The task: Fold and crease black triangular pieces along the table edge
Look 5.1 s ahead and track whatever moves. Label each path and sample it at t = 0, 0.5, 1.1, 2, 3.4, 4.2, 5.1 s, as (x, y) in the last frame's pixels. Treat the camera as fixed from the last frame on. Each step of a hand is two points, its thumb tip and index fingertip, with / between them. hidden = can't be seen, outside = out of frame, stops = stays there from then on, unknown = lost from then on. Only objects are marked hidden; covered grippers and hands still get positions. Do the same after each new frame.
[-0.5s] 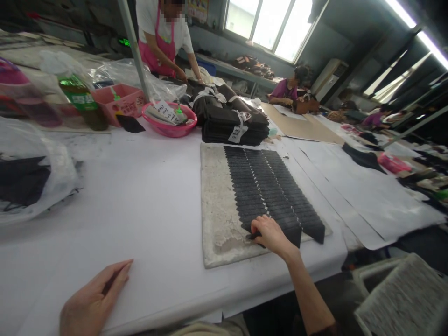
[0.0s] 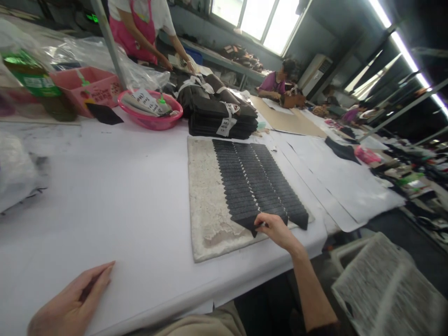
black triangular piece: (260, 226) (240, 252) (156, 284) (154, 289) stops
right hand: (258, 228)/(256, 228) (240, 248)/(238, 232) (163, 273)/(158, 271) (160, 277)/(150, 274) (161, 277)/(149, 274) (160, 277)/(151, 272) (161, 277)/(148, 275)

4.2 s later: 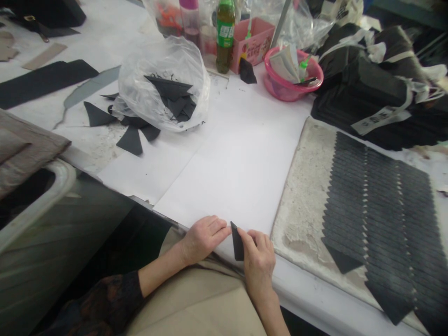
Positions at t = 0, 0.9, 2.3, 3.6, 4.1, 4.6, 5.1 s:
left hand: (226, 233)/(231, 231) (225, 231)/(234, 226) (227, 232)/(231, 229) (221, 228)/(232, 221) (222, 230)/(234, 223) (221, 233)/(236, 225) (231, 238)/(240, 229)
right hand: (245, 239)/(239, 229) (245, 240)/(237, 230) (245, 239)/(236, 230) (244, 238)/(237, 226) (244, 239)/(238, 229) (253, 246)/(245, 237) (252, 248)/(245, 239)

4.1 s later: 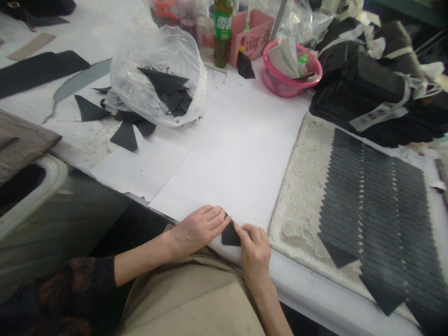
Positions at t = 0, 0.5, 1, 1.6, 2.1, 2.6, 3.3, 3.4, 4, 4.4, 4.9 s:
left hand: (219, 226)/(231, 219) (219, 229)/(233, 222) (228, 234)/(237, 225) (233, 239)/(242, 232) (237, 242)/(245, 235) (241, 246)/(251, 241) (242, 247)/(253, 243) stops
right hand: (241, 235)/(235, 225) (250, 242)/(242, 233) (249, 244)/(242, 235) (255, 250)/(248, 240) (259, 251)/(252, 247) (259, 253)/(255, 251) (260, 254)/(255, 250) (260, 254)/(254, 250) stops

